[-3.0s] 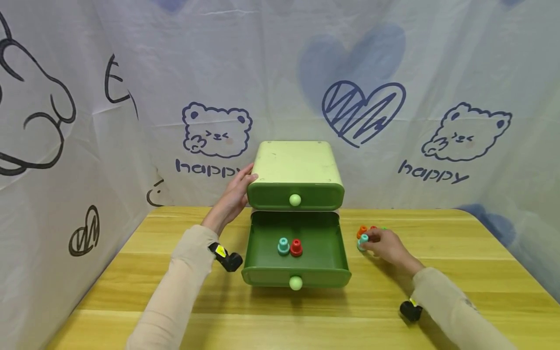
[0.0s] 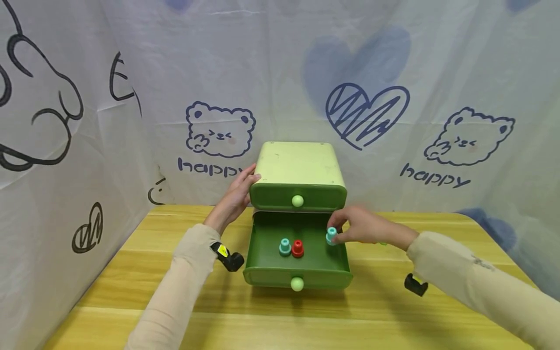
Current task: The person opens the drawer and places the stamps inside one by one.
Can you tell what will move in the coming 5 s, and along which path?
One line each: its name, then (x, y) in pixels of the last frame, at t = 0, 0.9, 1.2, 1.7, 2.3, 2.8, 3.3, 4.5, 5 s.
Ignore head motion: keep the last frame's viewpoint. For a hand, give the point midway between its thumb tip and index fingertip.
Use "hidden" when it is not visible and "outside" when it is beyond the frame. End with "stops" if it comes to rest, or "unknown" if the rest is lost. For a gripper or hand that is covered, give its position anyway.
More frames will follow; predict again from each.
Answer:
teal stamp: (332, 235) (313, 242) (310, 242) stops
right hand: (326, 234) (310, 240) (307, 240) (304, 243) (306, 239) (305, 234) (306, 260) (291, 286) (291, 282)

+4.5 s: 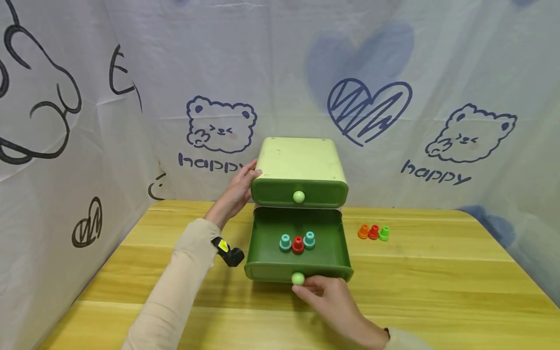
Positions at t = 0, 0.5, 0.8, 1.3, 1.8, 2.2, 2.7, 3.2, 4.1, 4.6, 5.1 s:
green drawer with round knob: (298, 258) (298, 257) (299, 251) (299, 236) (298, 226) (298, 221) stops
right hand: (292, 281) (292, 278) (294, 267) (292, 247) (291, 233) (292, 228) (292, 226) (293, 223) (297, 235) (293, 247) (293, 247)

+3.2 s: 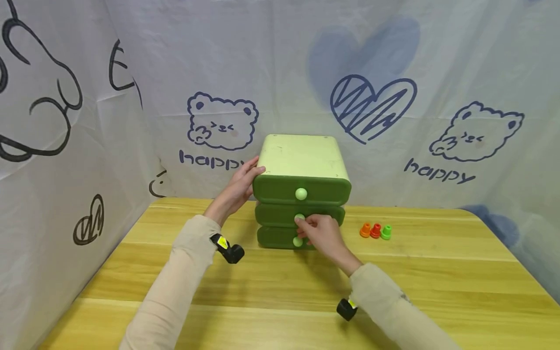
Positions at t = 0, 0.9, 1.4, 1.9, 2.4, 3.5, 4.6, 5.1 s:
green drawer with round knob: (297, 238) (297, 238) (298, 238) (299, 238) (298, 240) (298, 252) (299, 255) (298, 262)
right hand: (294, 222) (299, 234) (294, 246) (294, 246) (294, 249) (295, 267) (294, 272) (293, 283)

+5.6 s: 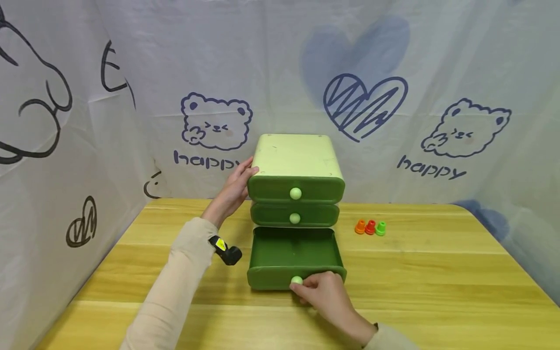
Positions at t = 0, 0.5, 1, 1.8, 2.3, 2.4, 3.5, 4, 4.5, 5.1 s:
green stamp: (381, 228) (381, 228) (381, 228) (381, 228) hidden hidden (380, 228) (381, 227) (382, 226) (383, 218)
right hand: (291, 285) (288, 290) (290, 293) (329, 248) (356, 219) (359, 215) (373, 222) (373, 226) (373, 225) (373, 218)

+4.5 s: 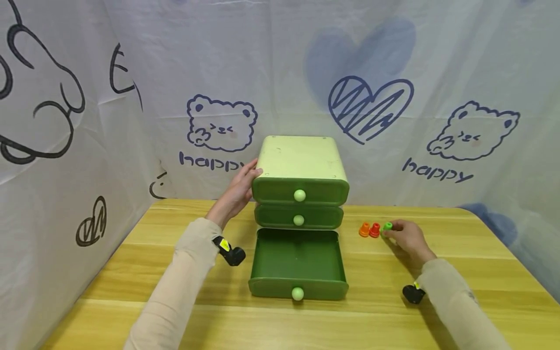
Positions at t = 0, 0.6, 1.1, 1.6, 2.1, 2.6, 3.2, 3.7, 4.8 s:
green stamp: (387, 228) (388, 220) (378, 220) (363, 223) (351, 231) (334, 237) (309, 249) (295, 260) (283, 261)
right hand: (378, 227) (378, 221) (369, 218) (356, 220) (344, 227) (329, 232) (305, 246) (292, 257) (281, 257)

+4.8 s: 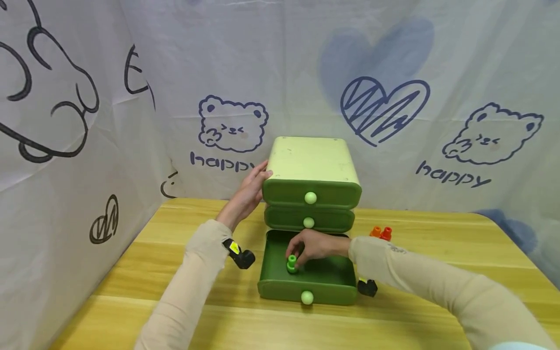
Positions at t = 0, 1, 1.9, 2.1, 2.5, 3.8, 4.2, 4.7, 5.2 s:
right hand: (290, 259) (299, 252) (348, 231) (362, 224) (377, 217) (379, 225) (377, 228) (378, 228) (380, 224)

